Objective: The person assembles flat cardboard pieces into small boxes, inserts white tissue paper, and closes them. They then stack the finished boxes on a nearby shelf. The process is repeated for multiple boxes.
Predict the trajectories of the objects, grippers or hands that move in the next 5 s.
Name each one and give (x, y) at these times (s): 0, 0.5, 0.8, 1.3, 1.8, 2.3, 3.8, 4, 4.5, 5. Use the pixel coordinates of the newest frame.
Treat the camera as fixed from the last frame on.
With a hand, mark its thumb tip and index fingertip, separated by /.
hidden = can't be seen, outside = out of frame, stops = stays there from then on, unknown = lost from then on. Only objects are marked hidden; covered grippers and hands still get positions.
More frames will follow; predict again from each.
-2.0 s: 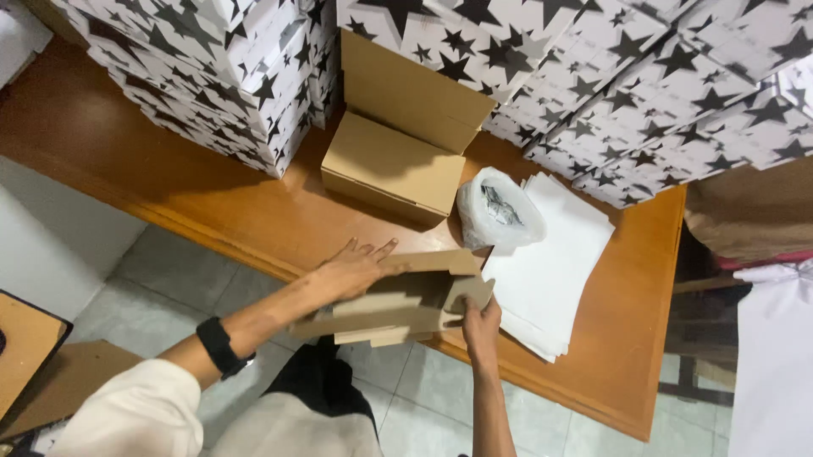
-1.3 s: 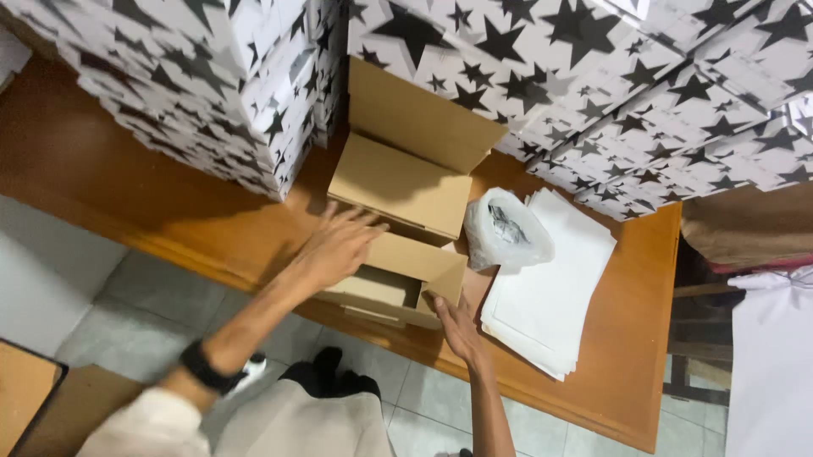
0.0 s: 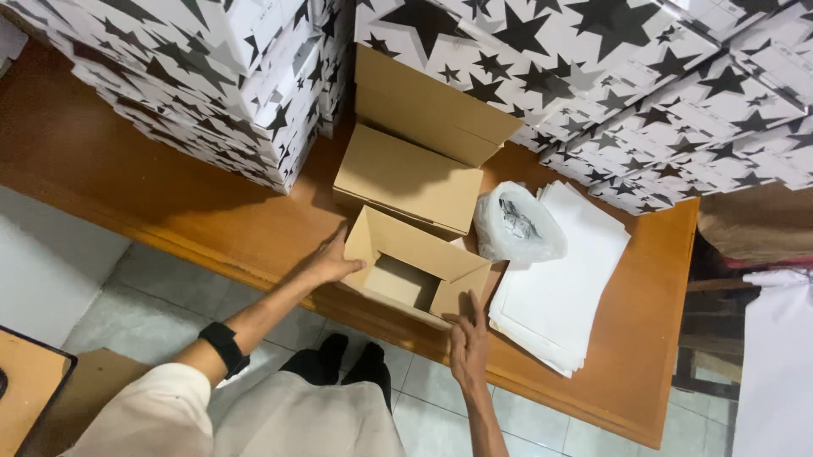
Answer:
brown cardboard box: (413, 270) (411, 272) (411, 276) (455, 308) (382, 261) (419, 274) (434, 247) (434, 248) (408, 214) (422, 231)
white tissue paper sheet: (563, 282) (563, 282) (563, 282) (563, 282) (563, 282) (563, 282) (625, 275) (647, 245) (448, 279) (425, 259)
left hand: (366, 265)/(349, 223) (363, 251)/(353, 225) (350, 249)/(345, 237) (390, 274)/(386, 246) (303, 239)/(299, 222) (337, 264)/(328, 235) (430, 267)/(427, 249) (441, 277)/(436, 266) (398, 270)/(394, 257) (388, 270)/(390, 239)
right hand: (451, 326)/(448, 313) (459, 301)/(491, 286) (479, 312)/(473, 303) (484, 365)/(506, 294) (386, 328)/(398, 268) (476, 294)/(495, 285) (635, 318)/(633, 309) (630, 320)/(632, 313) (401, 342)/(409, 322) (453, 292)/(465, 270)

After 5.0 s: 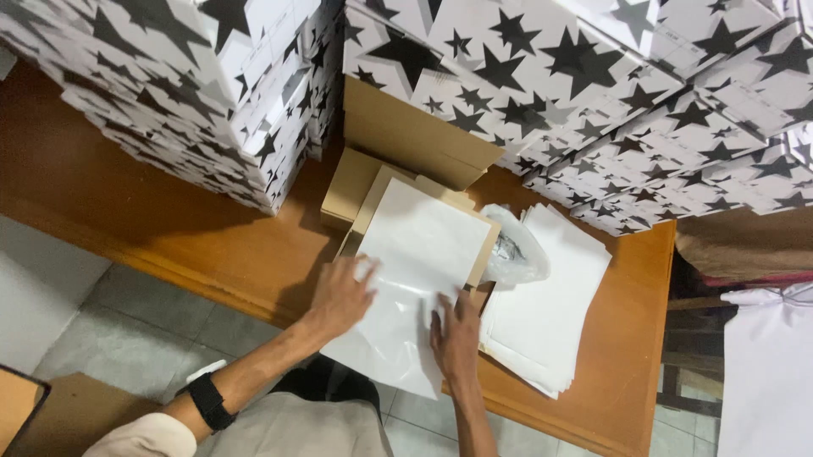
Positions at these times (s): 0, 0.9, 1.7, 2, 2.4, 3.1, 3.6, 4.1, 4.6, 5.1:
brown cardboard box: (406, 254) (416, 264) (424, 266) (428, 269) (434, 263) (433, 265) (431, 264) (416, 292) (406, 293) (408, 293)
white tissue paper sheet: (409, 282) (421, 283) (428, 285) (430, 285) (433, 291) (427, 293) (442, 296) hidden hidden hidden
small white sachet: hidden hidden (488, 262) (409, 311) hidden hidden hidden hidden hidden hidden
left hand: (374, 293)/(375, 262) (392, 296)/(387, 293) (365, 317)/(358, 297) (372, 314)/(372, 306) (381, 301)/(390, 286) (375, 282)/(388, 261) (406, 321)/(404, 266) (360, 304)/(335, 253) (355, 311)/(332, 256) (364, 315)/(346, 260)
right hand: (437, 314)/(449, 292) (498, 263)/(505, 257) (501, 271)/(509, 253) (457, 280)/(465, 249) (439, 329)/(438, 308) (454, 323)/(438, 291) (485, 273)/(521, 248) (441, 352)/(458, 326) (427, 352)/(441, 322) (420, 347)/(432, 324)

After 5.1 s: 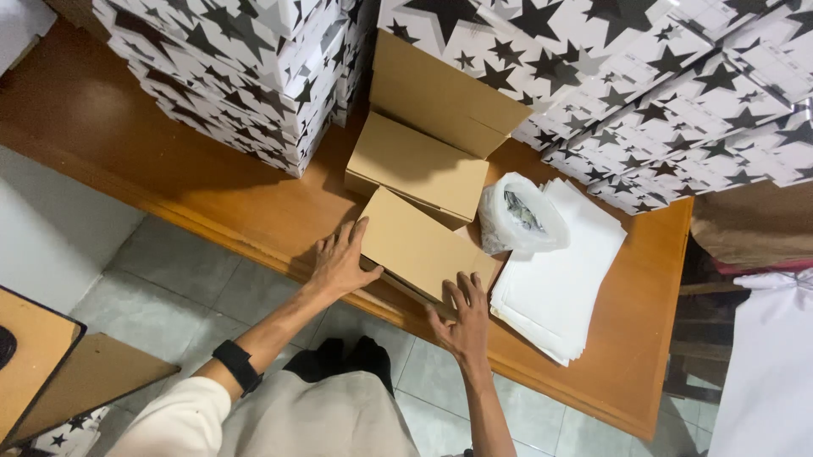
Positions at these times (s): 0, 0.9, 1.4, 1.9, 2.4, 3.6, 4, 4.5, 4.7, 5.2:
brown cardboard box: (426, 251) (424, 247) (429, 246) (422, 249) (433, 205) (390, 134) stops
left hand: (380, 271)/(366, 217) (372, 261)/(355, 225) (368, 256)/(350, 230) (367, 255)/(353, 230) (356, 222)/(328, 180) (456, 254)/(456, 230) (426, 214)/(425, 191) (179, 222)/(170, 199) (118, 169)/(107, 142) (98, 62)/(87, 47)
right hand: (434, 304)/(447, 282) (457, 288)/(469, 282) (451, 292)/(471, 288) (440, 304)/(461, 286) (465, 279)/(517, 264) (572, 259)/(572, 254) (438, 205)/(437, 192) (157, 212)/(146, 196) (88, 145)/(84, 122) (36, 24)/(45, 4)

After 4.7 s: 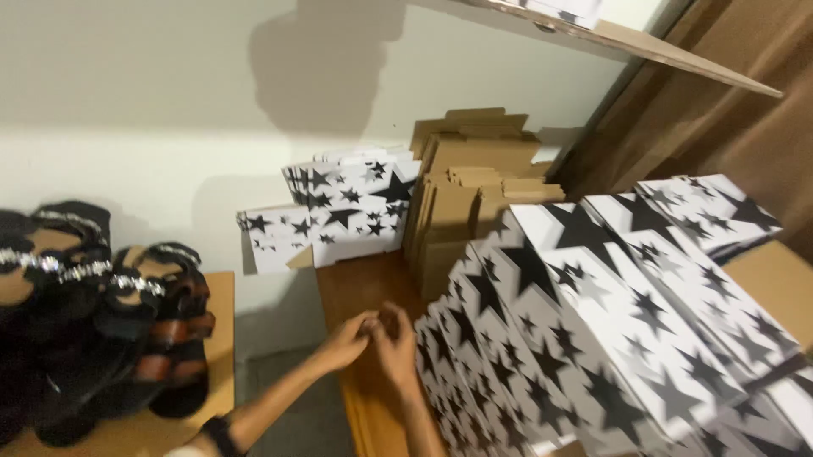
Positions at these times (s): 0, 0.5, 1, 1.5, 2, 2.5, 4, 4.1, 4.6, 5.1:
brown cardboard box blank: hidden hidden (454, 237) (415, 252) (438, 356) outside outside outside outside outside
flat brown cardboard blank: hidden hidden hidden (405, 226) (409, 346) (400, 377) (418, 399) stops
left hand: (366, 337)/(376, 315) (404, 259)/(405, 247) (363, 270)/(361, 261) (367, 274)/(351, 263) (433, 392)/(421, 353) outside/(421, 431) outside outside outside outside
right hand: (374, 324)/(382, 307) (399, 233)/(410, 226) (387, 231)/(395, 229) (361, 354)/(370, 340) outside/(481, 454) outside outside outside outside outside

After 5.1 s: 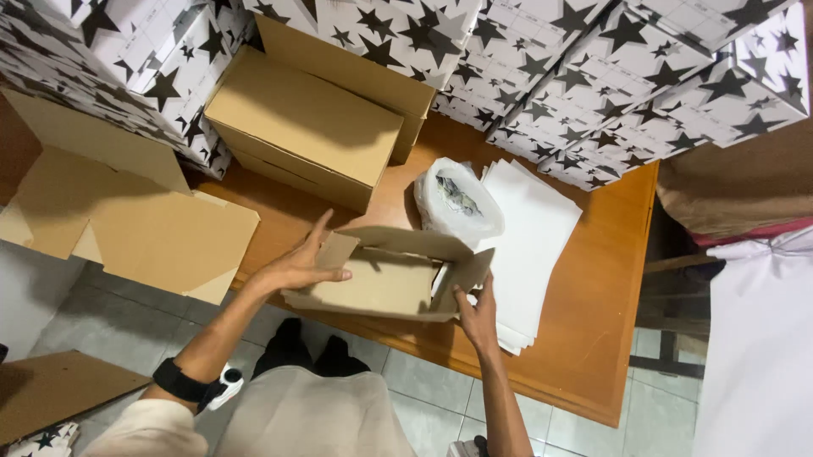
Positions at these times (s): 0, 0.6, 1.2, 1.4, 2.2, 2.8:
brown cardboard box blank: (387, 275) (373, 286) (364, 282) (367, 267) stops
left hand: (349, 270)/(332, 214) (330, 262)/(318, 234) (321, 285)/(331, 232) (307, 253)/(305, 239) (331, 289)/(332, 248) (331, 286)/(325, 243)
right hand: (452, 292)/(478, 262) (437, 313)/(443, 275) (409, 308)/(443, 255) (438, 284)/(469, 255) (387, 304)/(403, 280) (387, 302)/(400, 284)

